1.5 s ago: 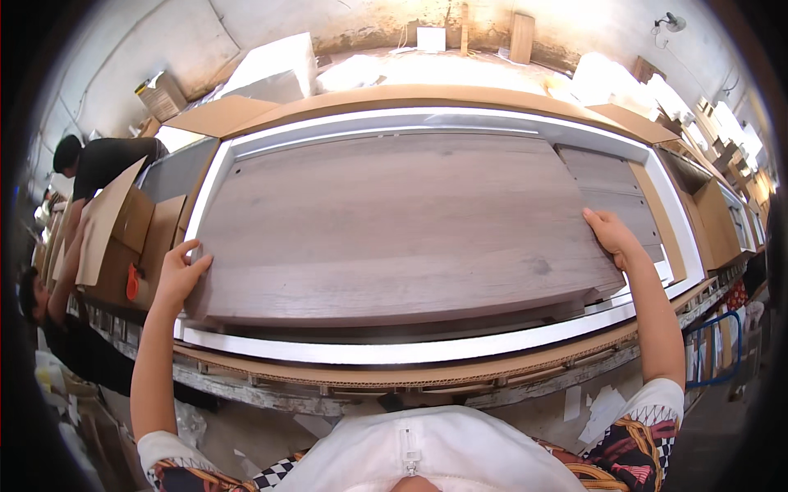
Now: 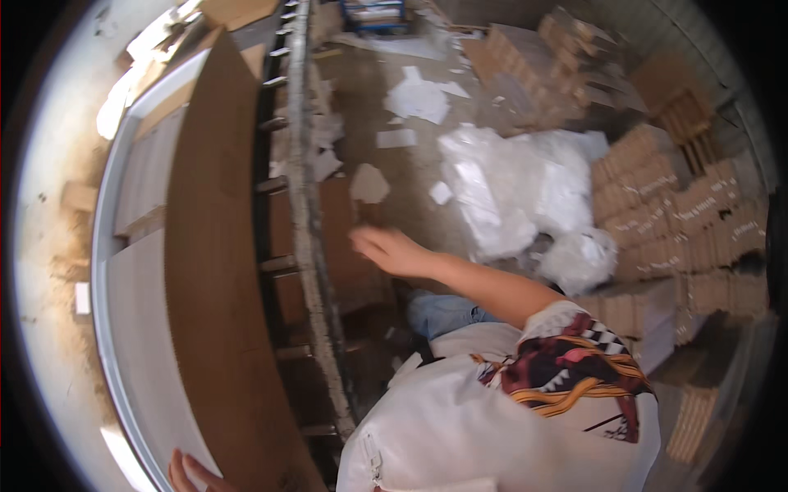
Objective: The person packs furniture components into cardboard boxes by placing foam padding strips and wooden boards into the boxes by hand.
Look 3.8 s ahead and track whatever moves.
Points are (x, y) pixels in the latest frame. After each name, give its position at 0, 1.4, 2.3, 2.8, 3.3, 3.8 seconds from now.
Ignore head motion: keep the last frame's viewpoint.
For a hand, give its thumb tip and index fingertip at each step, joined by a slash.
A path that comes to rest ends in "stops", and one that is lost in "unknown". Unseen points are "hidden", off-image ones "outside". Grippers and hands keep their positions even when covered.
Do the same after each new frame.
white foam block: hidden hidden hidden hidden (399, 488) outside
left hand: (185, 454)/(178, 452) (483, 422)/(485, 425) (511, 432)/(513, 429) (499, 431)/(505, 427) (498, 426)/(504, 425) outside/(491, 477)
right hand: (374, 260)/(367, 254) (463, 239)/(461, 238) (402, 487)/(396, 485) (385, 461)/(363, 468) (400, 489)/(386, 486) (476, 475)/(457, 489)

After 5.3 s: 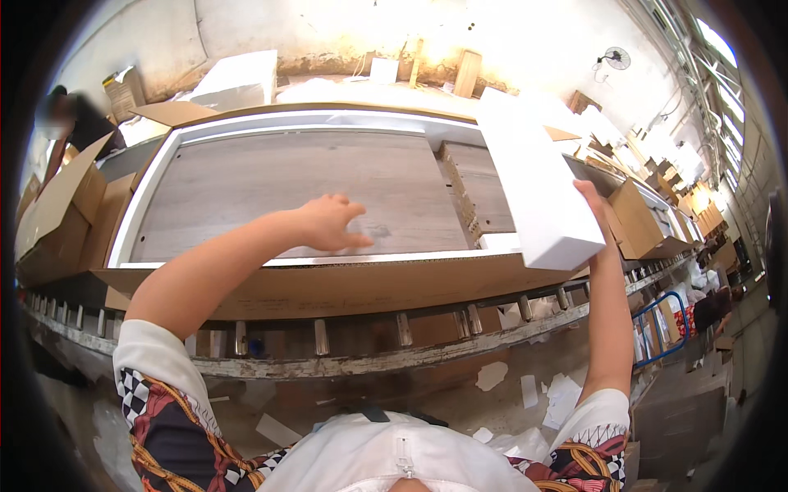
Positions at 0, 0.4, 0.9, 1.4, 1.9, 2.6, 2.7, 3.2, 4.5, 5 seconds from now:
white foam block: (539, 182) (476, 178) (460, 188) (458, 188) (461, 193) (450, 202) (445, 201) (443, 196) (436, 190) (457, 185)
left hand: (370, 241)/(361, 214) (371, 234)/(355, 224) (453, 192)/(438, 171) unknown
right hand: (576, 179)/(550, 180) (499, 170)/(486, 181) (475, 200)/(485, 183) (464, 197)/(472, 170) (448, 202)/(457, 171) (462, 217)/(459, 186) (457, 215)/(455, 184) (456, 213)/(455, 182) (420, 162)/(429, 122) (442, 147)/(459, 109)

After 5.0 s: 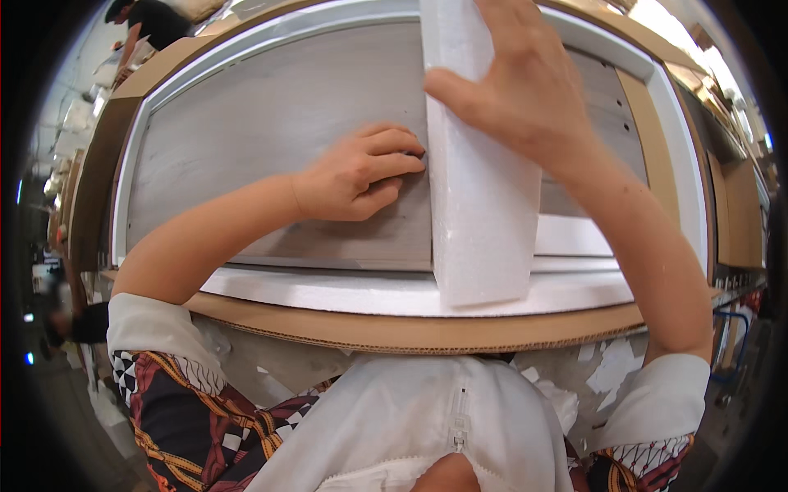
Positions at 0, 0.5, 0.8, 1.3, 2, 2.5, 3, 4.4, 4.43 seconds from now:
white foam block: (483, 154) (574, 122) (602, 154) (599, 115) (567, 122) (539, 128) (510, 134) (374, 150) (372, 152)
left hand: (390, 183)/(412, 172) (399, 202)/(413, 192) (411, 247)/(384, 234) (427, 208)/(416, 200) (454, 119)/(447, 132) (446, 101)/(439, 123) (442, 242)/(440, 245) (351, 219)/(350, 205) (350, 223)/(347, 209)
right hand: (453, 73)/outside outside (666, 60)/(643, 55) (630, 36)/(602, 43) (588, 37)/(574, 50) (562, 37)/(548, 48) (546, 56)/(519, 69) (353, 89)/(386, 57) (348, 93)/(383, 62)

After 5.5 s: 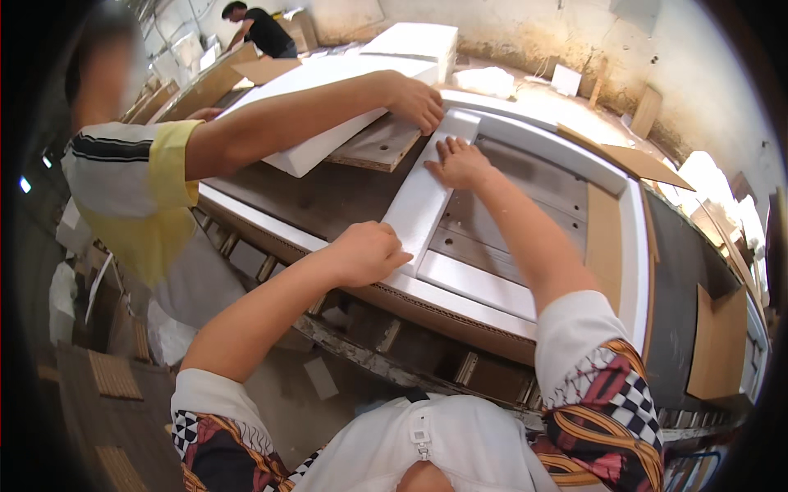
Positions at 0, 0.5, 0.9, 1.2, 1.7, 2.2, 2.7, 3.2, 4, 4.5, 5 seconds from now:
left hand: (409, 255)/(391, 257) (368, 186)/(349, 199) (515, 427)/(511, 417) outside outside unknown
right hand: (429, 163)/(442, 142) (607, 373)/(616, 358) outside outside outside outside unknown

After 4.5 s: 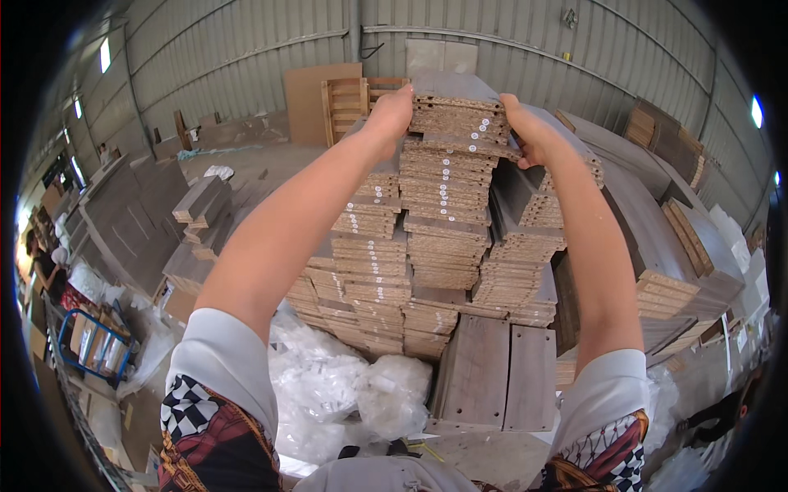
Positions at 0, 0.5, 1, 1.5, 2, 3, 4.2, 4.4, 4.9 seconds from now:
stack of short grey wooden boards: (458, 113) (486, 141) (295, 292) (166, 460) (130, 445) hidden hidden hidden hidden
left hand: (411, 85)/(412, 100) (437, 98)/(449, 126) (223, 287)/(275, 276) (142, 470)/(154, 460) (110, 449)/(119, 457) unknown
right hand: (501, 98)/(499, 129) (541, 106)/(517, 123) (349, 396)/(382, 301) (158, 456)/(169, 449) (118, 421)/(129, 433) unknown

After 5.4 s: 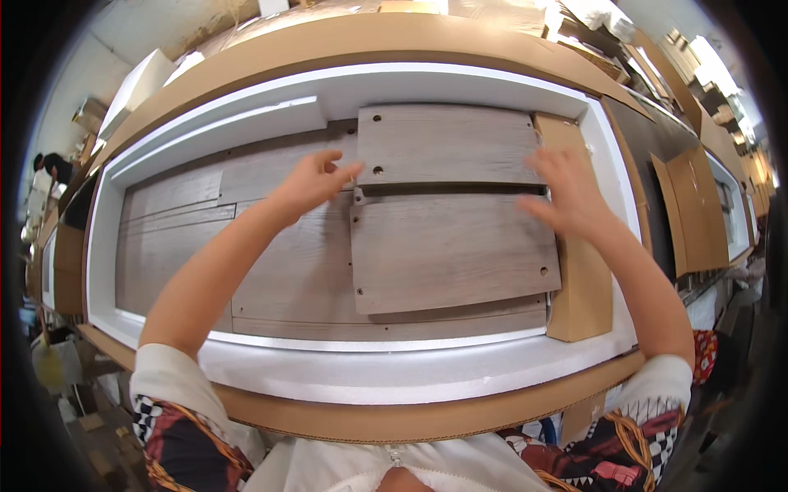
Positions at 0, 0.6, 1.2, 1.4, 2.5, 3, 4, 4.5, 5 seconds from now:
stack of short grey wooden boards: (452, 209) (460, 197) (456, 187) (460, 182) hidden hidden hidden hidden hidden
bundle of narrow wooden slats: hidden hidden hidden hidden hidden hidden (125, 321) (133, 320) (141, 329)
left hand: (363, 176)/(348, 168) (362, 281)/(357, 235) (381, 145)/(366, 153) (385, 144)/(369, 143) (197, 453)/(200, 449) (188, 439)/(190, 437) (152, 358)/(159, 360) (149, 345)/(156, 347) (152, 350)/(156, 351)
right hand: (530, 207)/(530, 166) (529, 281)/(498, 249) (516, 281)/(498, 234) (518, 277)/(498, 231) (180, 416)/(172, 411) (157, 378)/(160, 369) (129, 334)/(131, 319) (139, 337)/(142, 326) (140, 344)/(143, 328)

